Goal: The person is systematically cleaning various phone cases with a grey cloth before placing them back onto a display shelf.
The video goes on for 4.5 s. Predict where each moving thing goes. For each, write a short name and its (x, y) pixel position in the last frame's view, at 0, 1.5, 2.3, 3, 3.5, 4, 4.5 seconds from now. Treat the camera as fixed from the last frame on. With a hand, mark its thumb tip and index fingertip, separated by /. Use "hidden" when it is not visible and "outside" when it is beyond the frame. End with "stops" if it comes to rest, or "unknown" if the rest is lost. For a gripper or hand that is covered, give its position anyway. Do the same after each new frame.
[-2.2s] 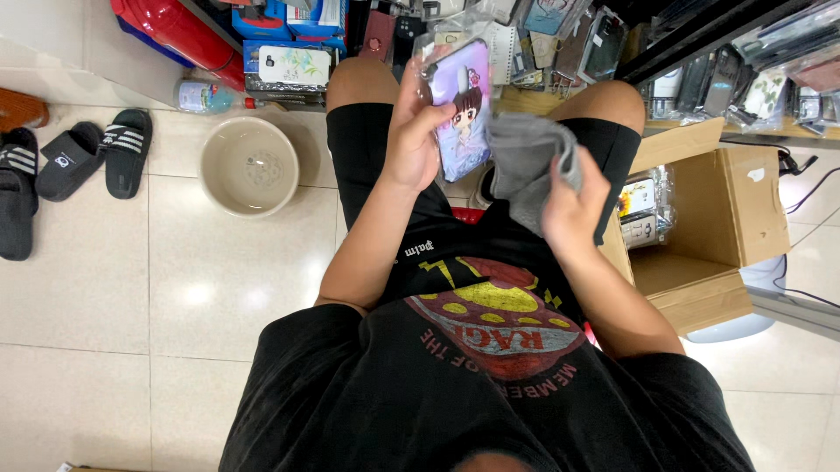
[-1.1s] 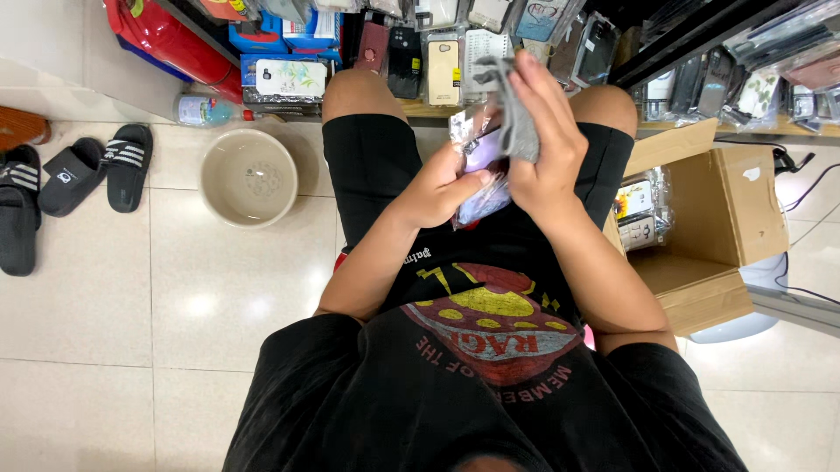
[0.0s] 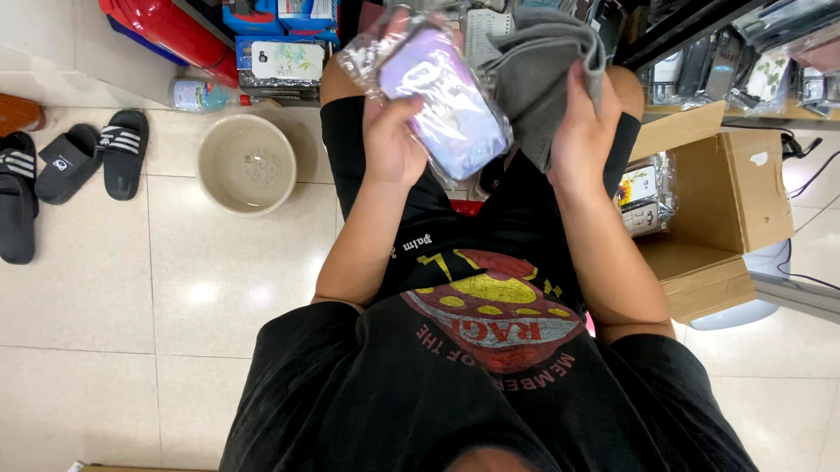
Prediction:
purple cartoon girl phone case in plastic wrap: (444, 102) (452, 73) (433, 89) (456, 86) (463, 130) (448, 102) (462, 129)
grey cleaning cloth: (545, 81) (535, 118) (466, 148) (453, 153) (485, 74) (515, 116) (472, 121)
left hand: (418, 102)/(408, 66) (450, 104)/(434, 77) (397, 78)/(475, 51) (398, 85)/(487, 72) (439, 122)/(483, 91) (413, 98)/(455, 82) (428, 118)/(505, 98)
right hand: (579, 64)/(564, 53) (520, 117)/(525, 120) (451, 194)/(449, 159) (421, 206)/(403, 163) (465, 87)/(469, 45) (517, 155)/(513, 108) (435, 166)/(414, 125)

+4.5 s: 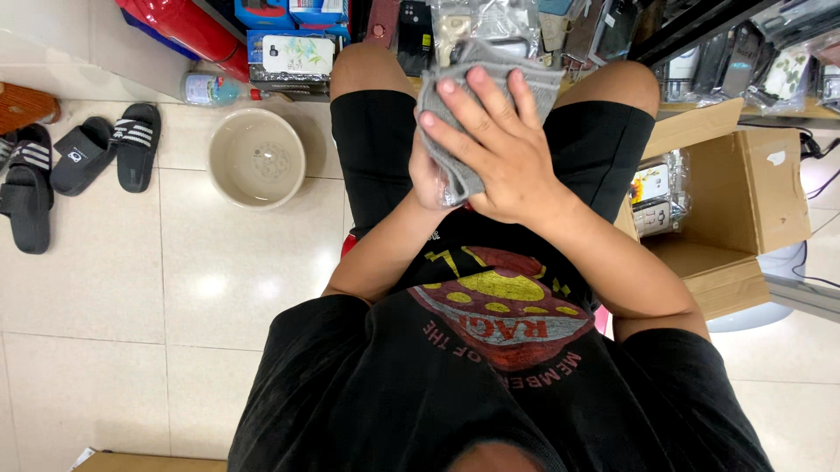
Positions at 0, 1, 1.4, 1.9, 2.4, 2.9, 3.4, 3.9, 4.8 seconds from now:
purple cartoon girl phone case in plastic wrap: (472, 121) (483, 164) (479, 142) (480, 152) (427, 97) (460, 111) (457, 112) (483, 61) (441, 89)
grey cleaning cloth: (483, 111) (493, 104) (562, 64) (525, 72) (538, 131) (469, 151) (529, 100) (525, 152) (561, 110)
left hand: (438, 109)/(517, 89) (489, 135)/(493, 138) (471, 126)/(484, 44) (477, 136)/(480, 45) (408, 80)/(375, 26) (451, 102)/(440, 54) (428, 88)/(435, 60) (421, 74)/(397, 31) (405, 76)/(456, 31)
right hand: (445, 158)/(424, 115) (469, 116)/(448, 81) (588, 47)/(569, 60) (521, 78)/(513, 34) (545, 153)/(554, 123) (464, 154)/(458, 112) (552, 71)/(534, 66) (524, 120)/(523, 110) (593, 94)/(591, 83)

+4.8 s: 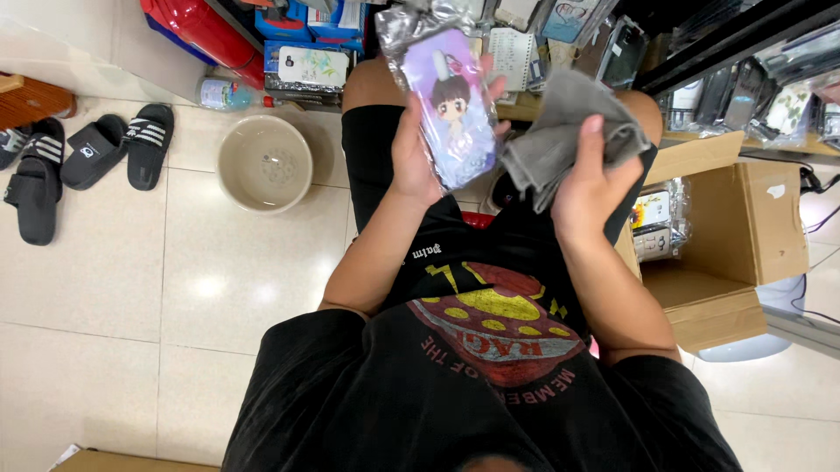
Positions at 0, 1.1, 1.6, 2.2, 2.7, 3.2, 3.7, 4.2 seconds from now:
purple cartoon girl phone case in plastic wrap: (450, 108) (443, 87) (347, 74) (308, 69) stops
grey cleaning cloth: (564, 134) (521, 170) (516, 160) (510, 161) (515, 152) (493, 134) (497, 141) (501, 130)
left hand: (417, 94)/(467, 54) (424, 91)/(480, 36) unknown
right hand: (596, 120)/(595, 109) (550, 158)/(534, 148) (530, 147)/(530, 140) (516, 153)/(512, 144) (522, 159)/(521, 155) (508, 144)/(498, 142) (536, 146)/(527, 136) (523, 153)/(512, 147)

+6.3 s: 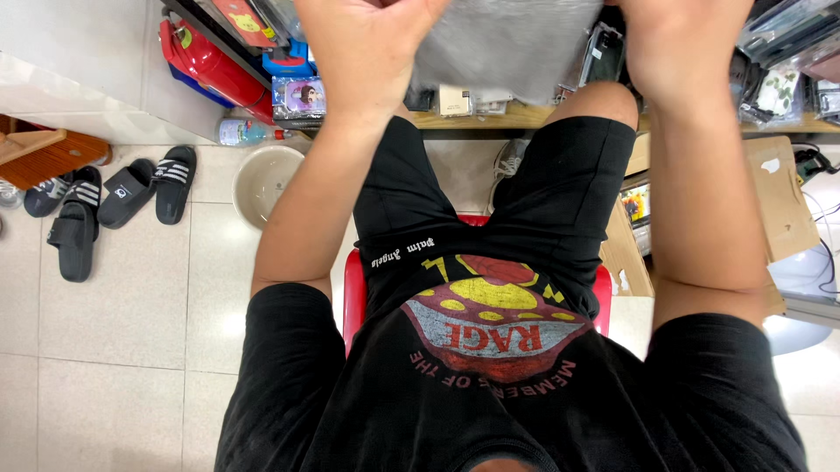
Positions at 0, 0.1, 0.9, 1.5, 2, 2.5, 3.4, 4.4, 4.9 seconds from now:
grey cleaning cloth: (505, 46) (512, 68) (530, 52) (539, 42) (558, 49) (536, 68) (520, 112) (502, 144) (453, 93)
cream-gold phone case in plastic wrap: (454, 100) (454, 100) (454, 100) (450, 85) (481, 101) (452, 44) (441, 87) (445, 92) (448, 117)
left hand: (475, 6)/(432, 15) (476, 5)/(433, 15) (454, 100)/(427, 132) (445, 111)/(447, 119) (490, 127)/(477, 114) (455, 102)/(426, 51) (425, 102)/(429, 52) (415, 90)/(417, 46) (413, 113)/(456, 84)

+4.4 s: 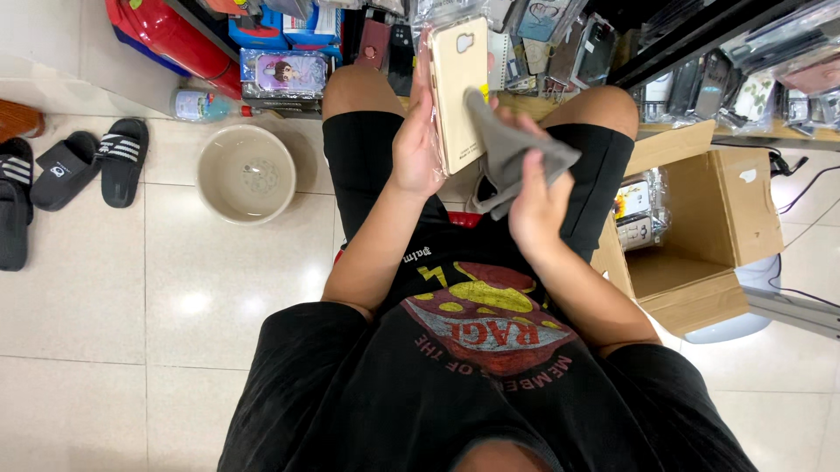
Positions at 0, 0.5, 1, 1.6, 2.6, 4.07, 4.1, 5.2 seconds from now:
grey cleaning cloth: (516, 153) (475, 100) (461, 170) (538, 86) (541, 151) (514, 90) (501, 89) (506, 156)
cream-gold phone case in plastic wrap: (461, 94) (462, 122) (449, 81) (487, 133) (458, 94) (477, 152) (475, 153) (423, 81)
left hand: (427, 89)/(427, 36) (421, 113)/(469, 83) (441, 99)/(423, 37) (476, 140)/(477, 74) (439, 101)/(427, 40) (475, 152)/(471, 84) (463, 149)/(467, 85) (403, 105)/(402, 66)
right hand: (532, 155)/(525, 126) (454, 144)/(446, 90) (462, 201)/(446, 170) (519, 139)/(526, 76) (570, 142)/(559, 119) (486, 152)/(473, 91) (477, 149)/(465, 91) (540, 142)/(527, 127)

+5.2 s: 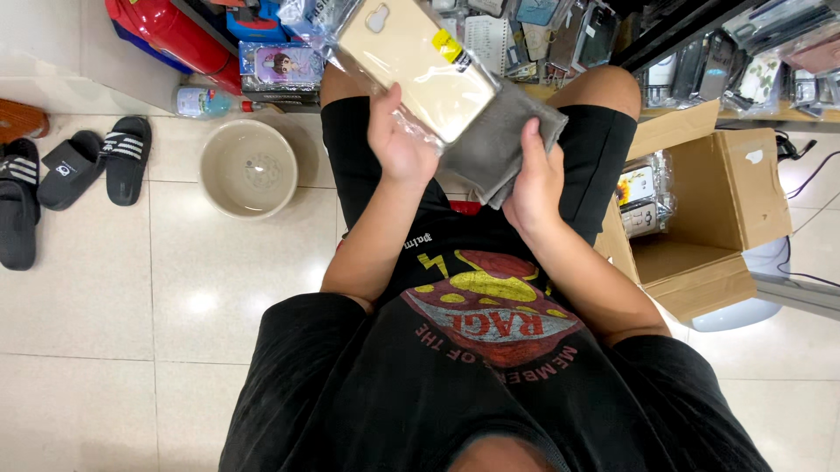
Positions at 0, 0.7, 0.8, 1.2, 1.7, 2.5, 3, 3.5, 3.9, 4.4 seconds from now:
grey cleaning cloth: (503, 142) (509, 139) (533, 115) (490, 150) (569, 79) (548, 78) (488, 93) (563, 85) (489, 93) (552, 76)
cream-gold phone case in plastic wrap: (416, 66) (436, 47) (446, 52) (440, 47) (478, 112) (486, 133) (486, 142) (487, 151) (471, 171) (473, 136)
left hand: (396, 90)/(395, 51) (433, 85)/(419, 39) (443, 90)/(432, 44) (445, 87)/(437, 52) (480, 108)/(476, 82) (492, 126)/(499, 83) (501, 142)/(502, 84) (497, 138)/(499, 89) (496, 141)/(506, 89) (452, 96)/(471, 61)
right hand: (535, 125)/(523, 111) (531, 131)/(523, 116) (556, 110)/(548, 91) (505, 133)/(498, 118) (578, 108)/(582, 78) (571, 75)/(568, 48) (472, 142)/(445, 104) (586, 66)/(574, 37) (461, 132)/(442, 93) (564, 78)/(568, 30)

